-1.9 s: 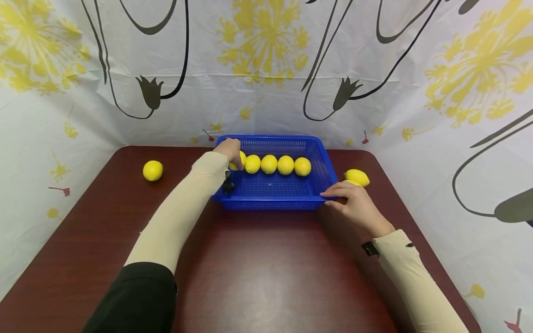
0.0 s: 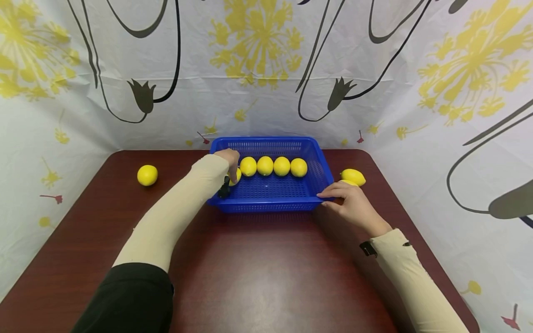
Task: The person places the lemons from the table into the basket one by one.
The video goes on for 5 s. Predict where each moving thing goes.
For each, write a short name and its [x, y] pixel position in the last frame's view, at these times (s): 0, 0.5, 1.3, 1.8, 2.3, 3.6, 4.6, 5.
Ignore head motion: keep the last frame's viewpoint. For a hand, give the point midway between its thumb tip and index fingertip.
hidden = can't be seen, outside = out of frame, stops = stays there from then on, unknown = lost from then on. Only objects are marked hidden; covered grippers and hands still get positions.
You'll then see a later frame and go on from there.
left hand: [241, 171] [241, 171] [234, 158] [226, 150] [204, 149] [157, 171] [156, 176] [159, 179]

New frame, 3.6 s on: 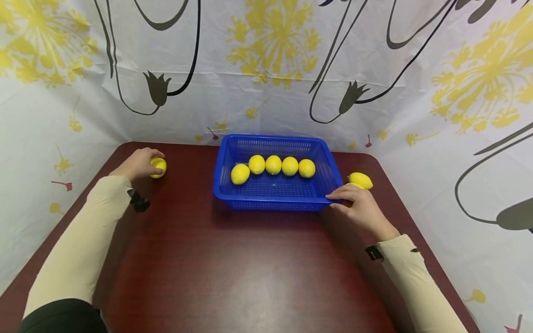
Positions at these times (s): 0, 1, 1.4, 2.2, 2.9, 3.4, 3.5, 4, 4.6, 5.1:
yellow lemon: [157, 167] [159, 169] [161, 171] [164, 171] [167, 171] [167, 171] [168, 172] [172, 166] [175, 161] [183, 152]
left hand: [168, 164] [166, 169] [169, 172] [171, 172] [173, 173] [173, 173] [173, 173] [178, 168] [181, 163] [190, 154]

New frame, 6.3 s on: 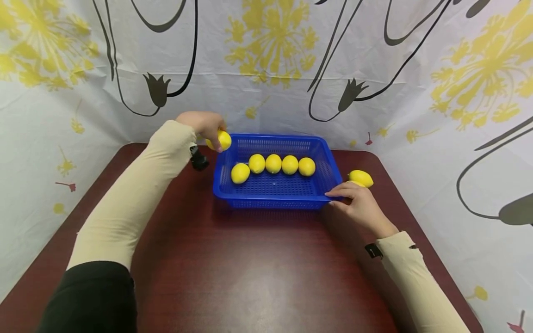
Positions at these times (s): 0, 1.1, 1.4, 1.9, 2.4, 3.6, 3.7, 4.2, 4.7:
yellow lemon: [220, 141] [253, 153] [258, 160] [264, 169] [263, 174] [270, 179] stops
left hand: [227, 145] [260, 154] [265, 162] [271, 171] [269, 172] [270, 178] [269, 178] [272, 165] [266, 150]

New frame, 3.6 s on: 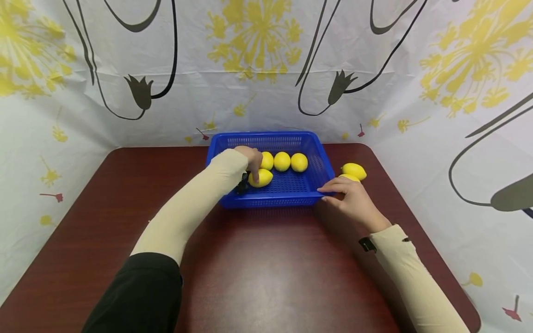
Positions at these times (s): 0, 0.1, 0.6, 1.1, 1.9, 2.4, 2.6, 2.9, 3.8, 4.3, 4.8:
left hand: [260, 177] [260, 177] [262, 164] [254, 149] [234, 162] [223, 191] [220, 197] stops

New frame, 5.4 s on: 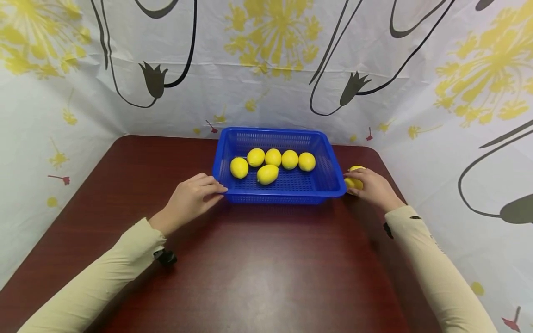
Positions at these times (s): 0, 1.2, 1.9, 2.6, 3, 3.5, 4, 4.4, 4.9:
yellow lemon: [355, 184] [355, 186] [355, 192] [356, 192] [357, 193] [360, 183] [363, 175] [361, 165] [360, 152]
right hand: [352, 183] [354, 186] [357, 194] [357, 194] [359, 193] [361, 186] [364, 179] [364, 170] [361, 157]

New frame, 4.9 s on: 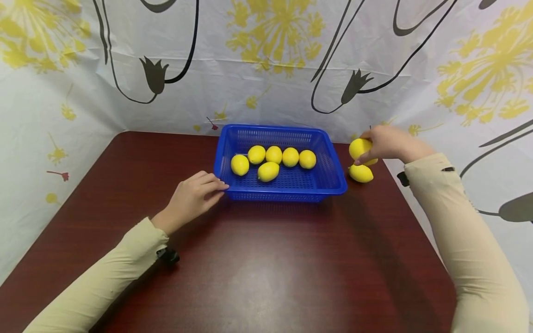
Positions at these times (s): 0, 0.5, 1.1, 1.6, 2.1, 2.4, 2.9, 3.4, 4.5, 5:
yellow lemon: [362, 151] [354, 140] [336, 136] [321, 137] [306, 140] [298, 139] [292, 145] [291, 154] [290, 166] [290, 168]
right hand: [362, 155] [352, 144] [334, 139] [320, 140] [305, 142] [298, 141] [292, 146] [291, 153] [290, 166] [289, 169]

